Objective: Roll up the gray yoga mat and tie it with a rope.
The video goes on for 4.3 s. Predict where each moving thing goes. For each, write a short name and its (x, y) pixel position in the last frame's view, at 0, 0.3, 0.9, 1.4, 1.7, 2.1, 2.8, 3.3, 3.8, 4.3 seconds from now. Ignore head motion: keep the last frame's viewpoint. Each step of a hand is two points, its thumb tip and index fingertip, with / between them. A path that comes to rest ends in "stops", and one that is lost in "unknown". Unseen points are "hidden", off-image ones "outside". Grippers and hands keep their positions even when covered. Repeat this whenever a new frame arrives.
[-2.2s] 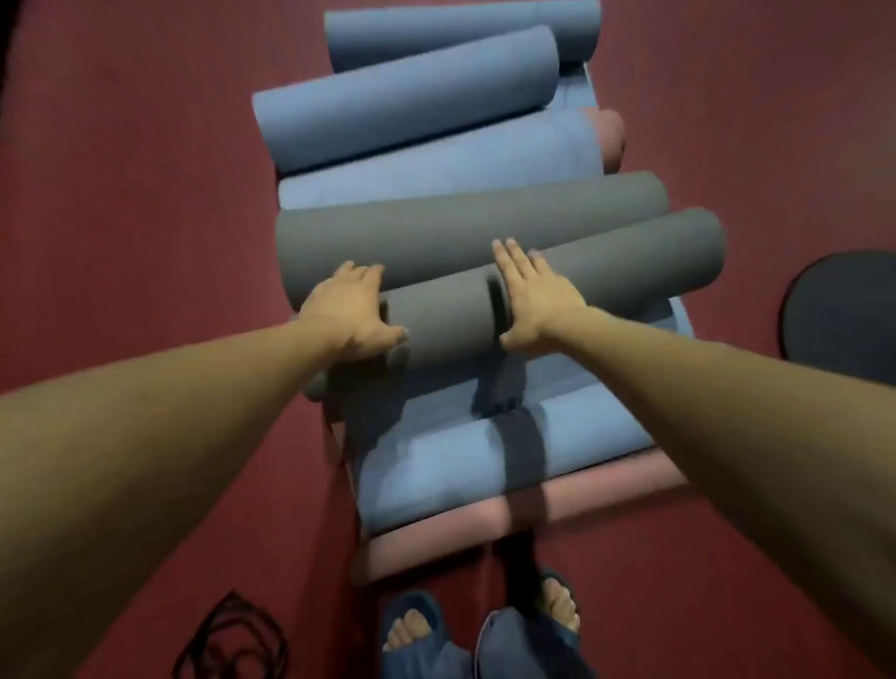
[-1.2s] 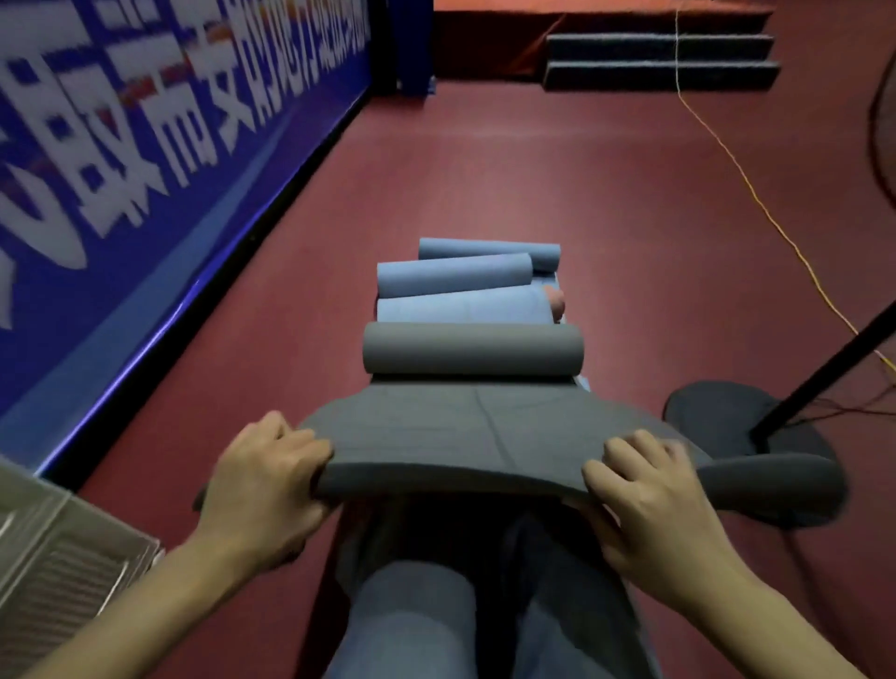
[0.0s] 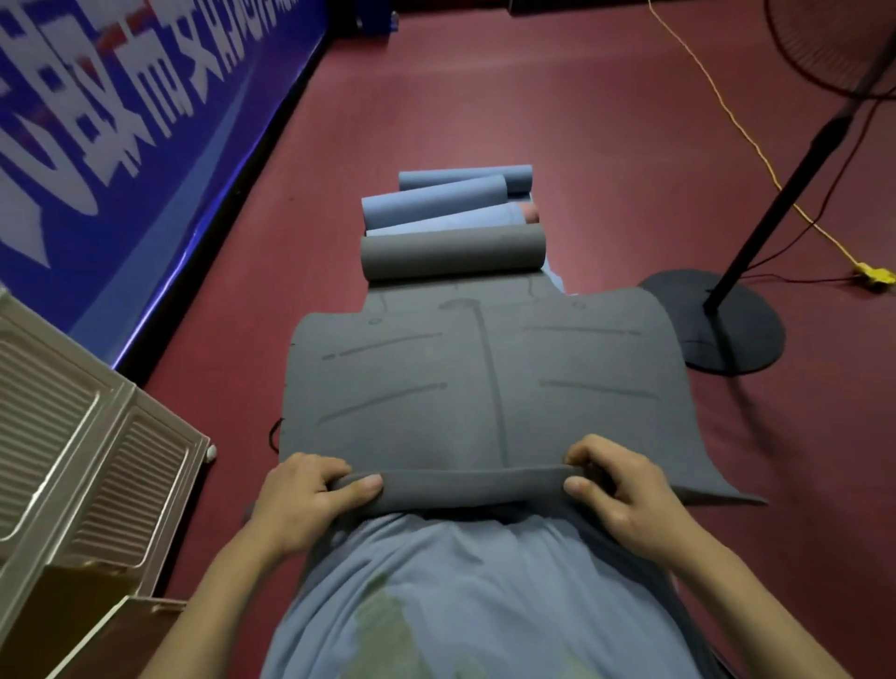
left hand: (378, 477)/(317, 497) (379, 485)/(353, 478) (420, 518)/(374, 502) (416, 466)/(386, 478) (399, 473)/(377, 497) (407, 454)/(367, 449) (437, 486)/(397, 479) (416, 421)/(401, 438) (432, 436)/(399, 448) (438, 452)/(398, 460)
right hand: (567, 482)/(572, 470) (557, 478)/(566, 479) (557, 492)/(564, 492) (558, 460)/(554, 455) (553, 458)/(566, 463) (551, 478)/(561, 473) (548, 473)/(555, 469) (549, 413)/(544, 418) (521, 486)/(555, 466) (530, 435)/(538, 427)

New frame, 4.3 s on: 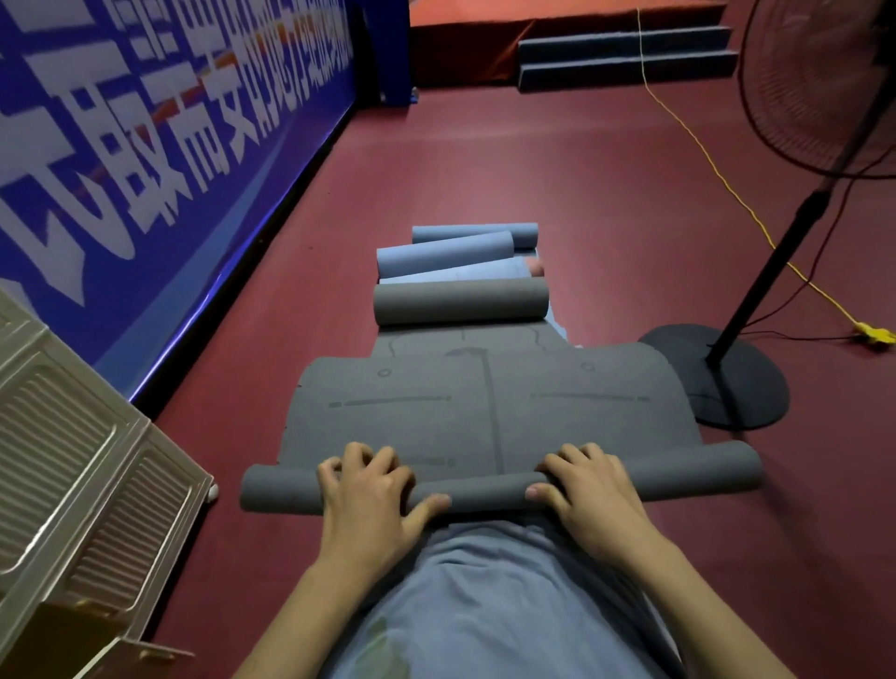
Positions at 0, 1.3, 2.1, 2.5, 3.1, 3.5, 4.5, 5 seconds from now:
left hand: (442, 496)/(402, 503) (441, 485)/(406, 481) (462, 519)/(422, 496) (454, 456)/(421, 467) (448, 509)/(424, 479) (461, 478)/(434, 472) (451, 519)/(438, 454) (449, 461)/(442, 428)
right hand: (530, 483)/(539, 476) (529, 525)/(557, 508) (531, 478)/(545, 486) (532, 441)/(542, 458) (522, 525)/(557, 500) (520, 501)/(548, 495) (521, 492)/(534, 460) (513, 467)/(520, 429)

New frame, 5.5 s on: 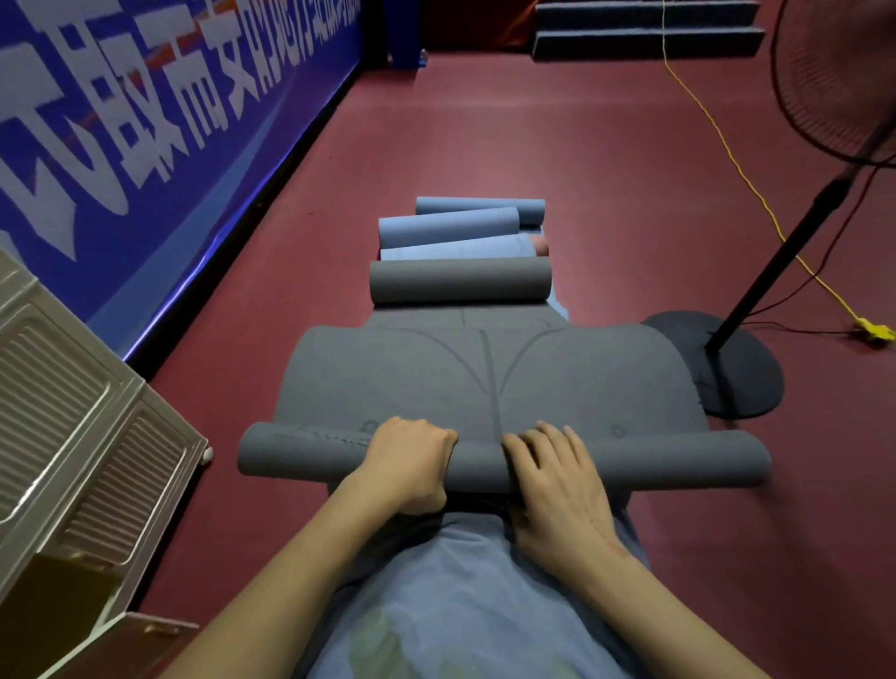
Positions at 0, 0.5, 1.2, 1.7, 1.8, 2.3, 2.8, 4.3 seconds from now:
gray yoga mat: (490, 389) (491, 385) (493, 371) (491, 357) (490, 354) (489, 382) (488, 398) (487, 368)
left hand: (432, 476)/(441, 452) (444, 482)/(443, 455) (439, 468)/(450, 410) (458, 431)/(454, 395) (457, 432)/(454, 398) (454, 475)/(447, 436) (452, 491)/(447, 449) (463, 446)/(449, 400)
right hand: (520, 513)/(517, 454) (518, 491)/(511, 450) (497, 456)/(497, 411) (499, 428)/(494, 387) (513, 440)/(500, 403) (516, 497)/(499, 447) (496, 486)/(484, 444) (510, 446)/(490, 397)

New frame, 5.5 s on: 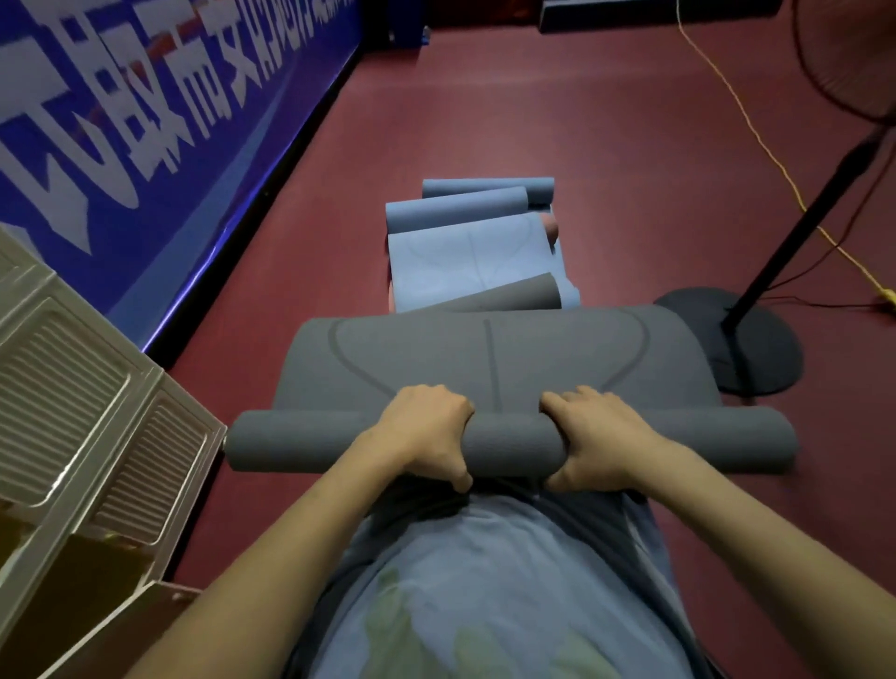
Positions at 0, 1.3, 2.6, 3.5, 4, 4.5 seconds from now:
gray yoga mat: (501, 385) (497, 369) (495, 352) (488, 341) (494, 345) (503, 384)
left hand: (466, 485)/(455, 437) (491, 450)/(457, 401) (479, 417)/(470, 376) (475, 415)/(451, 354) (462, 390)/(452, 349) (469, 461)/(453, 417)
right hand: (548, 484)/(551, 427) (527, 454)/(491, 387) (504, 434)/(499, 333) (506, 420)/(485, 329) (526, 390)/(503, 335) (526, 468)/(512, 398)

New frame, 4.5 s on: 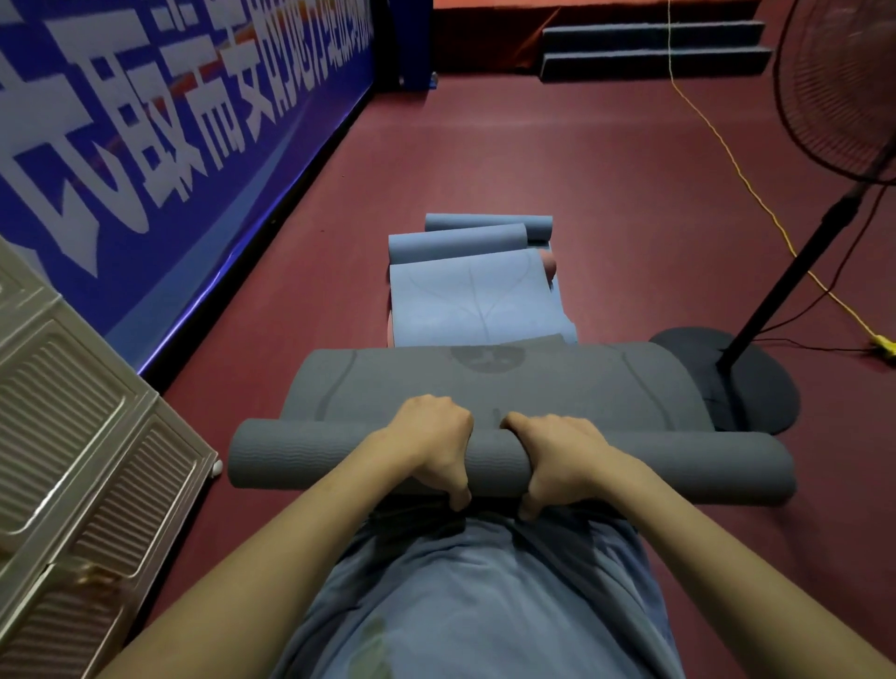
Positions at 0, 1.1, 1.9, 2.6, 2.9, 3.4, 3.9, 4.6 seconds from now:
gray yoga mat: (497, 423) (489, 404) (485, 391) (489, 382) (495, 377) (499, 410) (499, 424) (502, 418)
left hand: (461, 501)/(447, 455) (472, 481)/(462, 376) (474, 439)/(469, 380) (471, 417)/(457, 366) (476, 412)/(467, 365) (479, 470)/(457, 419) (489, 498)/(469, 447) (484, 476)/(471, 420)
right hand: (519, 511)/(506, 438) (525, 473)/(500, 402) (518, 434)/(504, 384) (502, 422)/(497, 367) (514, 418)/(505, 356) (525, 469)/(514, 403) (515, 497)/(511, 422) (515, 487)/(514, 415)

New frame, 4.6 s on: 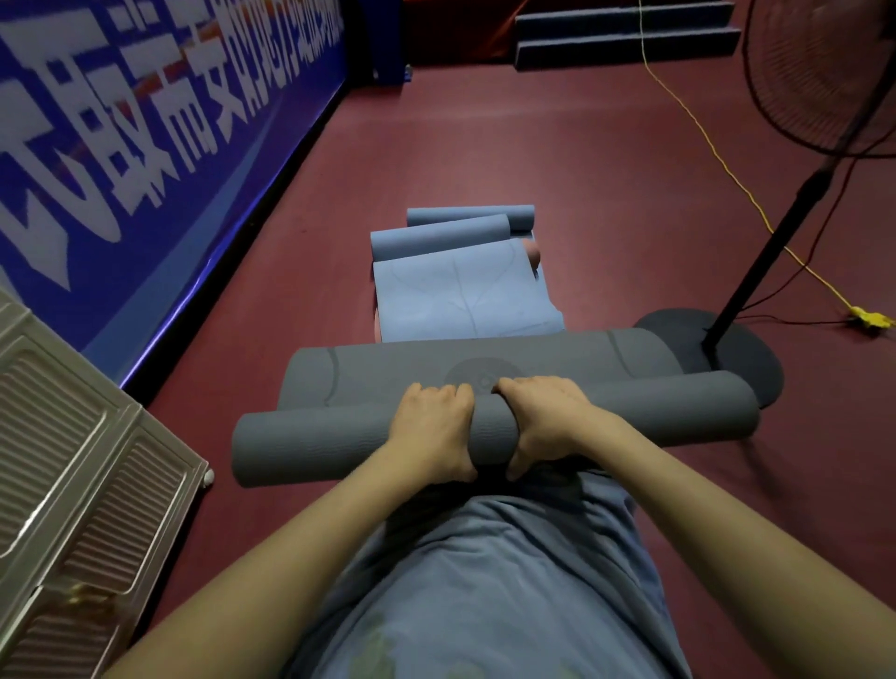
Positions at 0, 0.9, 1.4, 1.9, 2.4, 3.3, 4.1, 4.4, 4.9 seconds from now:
gray yoga mat: (490, 409) (486, 389) (485, 381) (485, 372) (484, 366) (481, 348) (482, 327) (484, 328) (480, 322)
left hand: (474, 467)/(459, 412) (476, 443)/(458, 379) (493, 445)/(460, 352) (474, 414)/(458, 363) (480, 417)/(455, 353) (466, 386)/(453, 335) (467, 357)/(452, 320) (480, 370)/(462, 308) (464, 354)/(455, 307)
right hand: (506, 476)/(502, 405) (491, 443)/(496, 378) (493, 433)/(496, 367) (491, 422)/(495, 353) (497, 406)/(493, 346) (487, 381)/(485, 336) (486, 359)/(475, 317) (489, 350)/(470, 317) (533, 350)/(508, 300)

